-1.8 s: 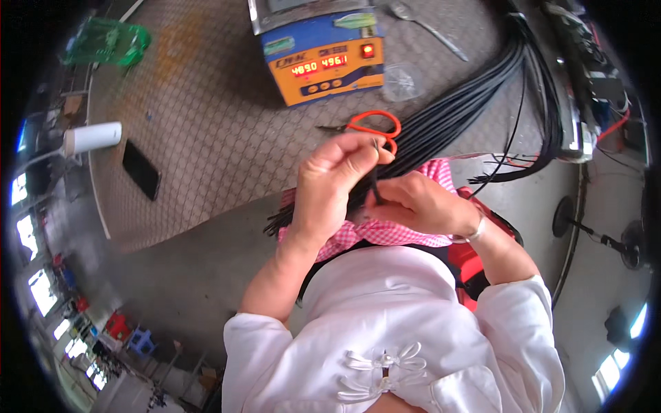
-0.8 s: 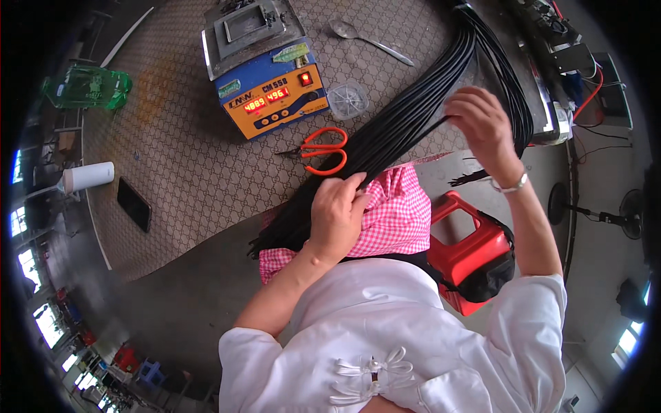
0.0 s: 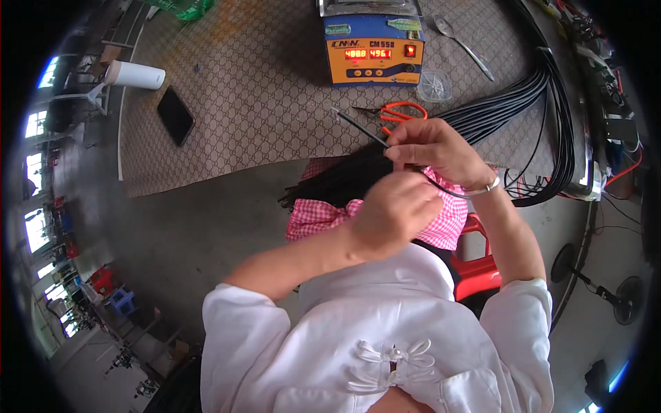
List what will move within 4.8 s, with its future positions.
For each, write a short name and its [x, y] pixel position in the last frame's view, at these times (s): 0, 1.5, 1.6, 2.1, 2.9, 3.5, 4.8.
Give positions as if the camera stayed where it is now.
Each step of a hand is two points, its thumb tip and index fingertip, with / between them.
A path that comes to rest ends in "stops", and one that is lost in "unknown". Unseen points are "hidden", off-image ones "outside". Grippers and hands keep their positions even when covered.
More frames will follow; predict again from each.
black cable: [380, 141] [406, 164] [407, 168] [401, 151] [407, 151] [408, 143] [403, 147]
left hand: [425, 207]/[432, 197] [377, 145]/[382, 137] [381, 148]/[386, 139] [373, 121]/[379, 125] [391, 132]/[392, 131] [389, 130]/[396, 127] [375, 115]/[385, 128]
right hand: [393, 154]/[392, 154] [416, 176]/[426, 172] [416, 181]/[425, 176] [408, 161]/[413, 158] [420, 155]/[408, 162] [416, 153]/[416, 154] [411, 156]/[411, 158]

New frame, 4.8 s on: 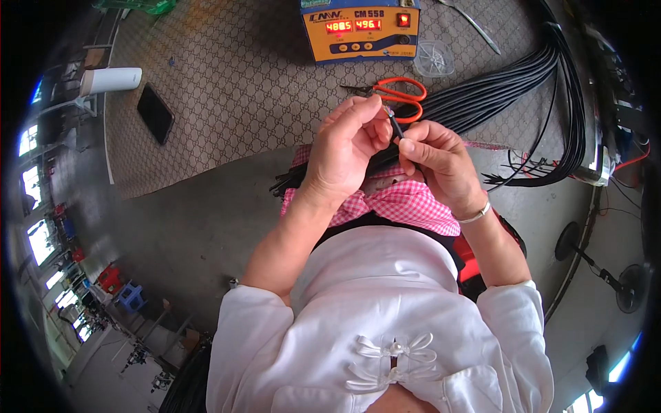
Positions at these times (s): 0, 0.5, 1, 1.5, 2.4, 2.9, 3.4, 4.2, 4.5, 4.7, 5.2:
black cable: [399, 131] [397, 137] [396, 134] [396, 132] [393, 132] [393, 131] [392, 132] [392, 130] [392, 127] [393, 128] [456, 77]
left hand: [364, 96]/[376, 111] [365, 105]/[379, 115] [365, 110]/[383, 114] [368, 112]/[381, 114] [361, 107]/[379, 112] [366, 113]/[377, 112] [363, 109]/[378, 114] [363, 107]/[379, 113] [366, 108]/[379, 111] [358, 105]/[378, 110] [362, 121]/[373, 122]
right hand: [408, 142]/[409, 143] [408, 144]/[406, 146] [405, 143]/[406, 144] [402, 140]/[404, 140] [400, 141]/[402, 140] [401, 140]/[402, 141] [404, 139]/[400, 141] [401, 139]/[403, 141] [401, 138]/[403, 138] [401, 139]/[404, 138] [468, 83]/[466, 74]

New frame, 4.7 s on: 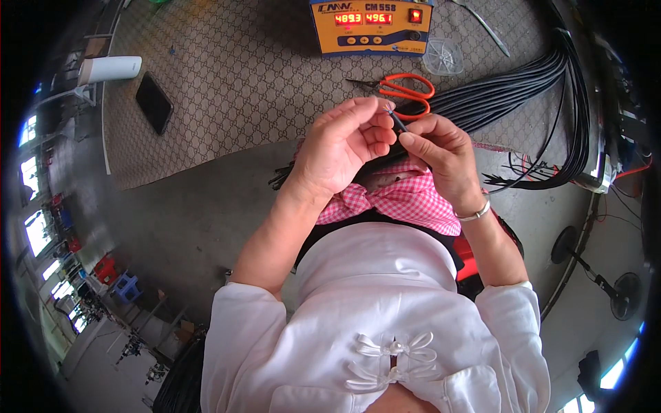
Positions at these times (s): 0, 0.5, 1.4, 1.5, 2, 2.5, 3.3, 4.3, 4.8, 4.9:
black cable: [401, 125] [466, 76] [470, 38] [468, 18] outside outside outside [472, 14] [468, 29] [465, 43]
left hand: [366, 99]/[386, 106] [369, 116]/[379, 117] [366, 126]/[370, 127] [366, 127]/[370, 128] [370, 133]/[375, 134] unknown
right hand: [408, 136]/[411, 136] [478, 83]/[476, 74] [489, 34]/[486, 33] [486, 14]/[484, 13] outside outside outside outside outside outside

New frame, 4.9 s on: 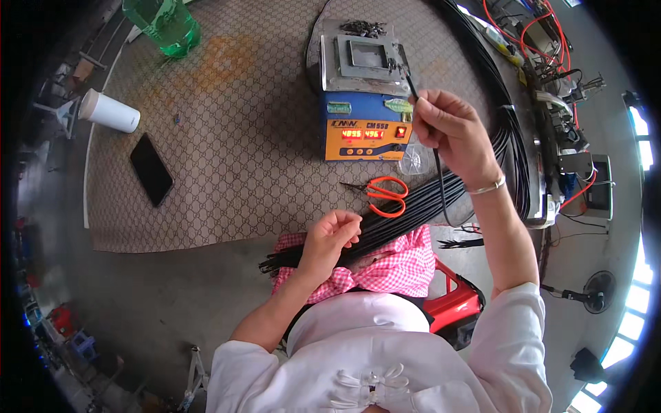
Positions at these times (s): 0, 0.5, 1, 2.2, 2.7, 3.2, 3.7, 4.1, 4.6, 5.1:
orange-handled scissors: [379, 193] [379, 193] hidden [409, 203] [410, 218] [409, 218] [407, 219] [407, 206] [406, 216] [403, 217]
black cable: [438, 163] [405, 177] [408, 230] [378, 250] [379, 251] [376, 252] [374, 251] [381, 253] stops
left hand: [357, 222]/[360, 220] [380, 171]/[387, 160] [392, 184]/[397, 178] [361, 197]/[367, 193] [364, 203]/[370, 201] [367, 205]/[370, 203] [365, 205]/[368, 204] [359, 205]/[367, 201] [354, 200]/[364, 197] [354, 199]/[365, 198]
right hand: [425, 100]/[416, 105] [410, 179]/[403, 181] [397, 201]/[396, 198] [398, 208]/[385, 195] [396, 227]/[386, 218] [395, 230]/[386, 218] [392, 231]/[387, 218] [389, 221]/[389, 213] [390, 225]/[386, 222] [386, 226]/[382, 220]

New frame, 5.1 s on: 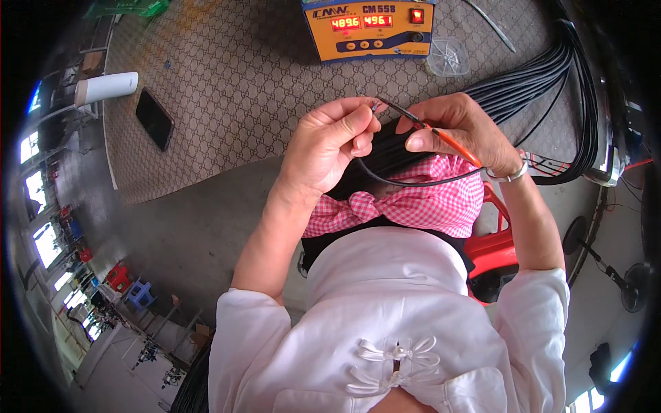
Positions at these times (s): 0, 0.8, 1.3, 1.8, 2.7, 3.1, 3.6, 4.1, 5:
orange-handled scissors: [433, 130] [424, 117] [383, 109] [395, 88] stops
black cable: [384, 181] [386, 183] [386, 185] [471, 198] [513, 192] hidden hidden hidden hidden
black cable: hidden hidden hidden hidden [520, 123] [381, 163] [399, 134] [409, 174] [413, 160]
left hand: [359, 105]/[378, 104] [357, 103]/[373, 103] [354, 103]/[369, 101] [432, 168]/[436, 139] [436, 163]/[443, 133] [459, 202]/[465, 189] [410, 192]/[411, 171] [367, 173]/[383, 151] [369, 135]/[374, 139]
right hand: [408, 141]/[407, 134] [405, 127]/[410, 103] [392, 101]/[392, 91] [483, 210]/[484, 205] [555, 119]/[561, 113] [489, 131]/[484, 120] [416, 152]/[408, 150] [419, 180]/[417, 172] [421, 179]/[421, 177]

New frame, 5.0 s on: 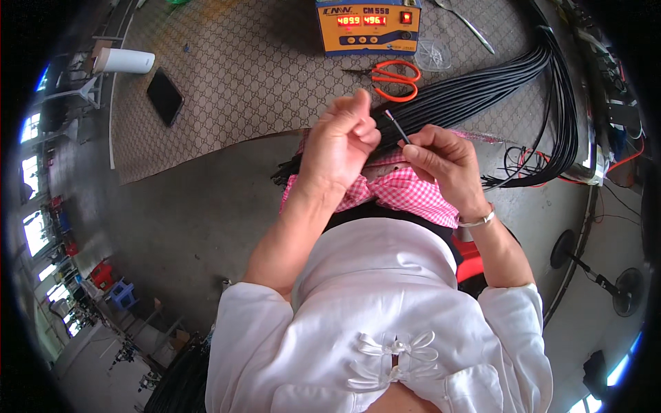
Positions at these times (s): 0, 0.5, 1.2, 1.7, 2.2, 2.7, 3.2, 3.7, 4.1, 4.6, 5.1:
black cable: [402, 133] [397, 140] [401, 131] [404, 122] [400, 123] [399, 119] [398, 122] [398, 122] [396, 123] [395, 122] [393, 127]
left hand: [364, 104]/[368, 110] [385, 115]/[385, 118] [383, 116]/[389, 112] [383, 112]/[392, 106] [381, 111]/[387, 105] [382, 107]/[389, 105] [370, 94]/[385, 104] [369, 99]/[386, 106] [366, 100]/[384, 107] [365, 102]/[383, 109] [365, 101]/[377, 111]
right hand: [409, 149]/[409, 149] [407, 147]/[401, 154] [416, 136]/[406, 145] [415, 131]/[411, 137] [408, 135]/[410, 138] [407, 131]/[407, 134] [408, 134]/[407, 137] [408, 134]/[406, 135] [406, 135]/[405, 135] [406, 133]/[404, 135] [404, 135]/[401, 139]

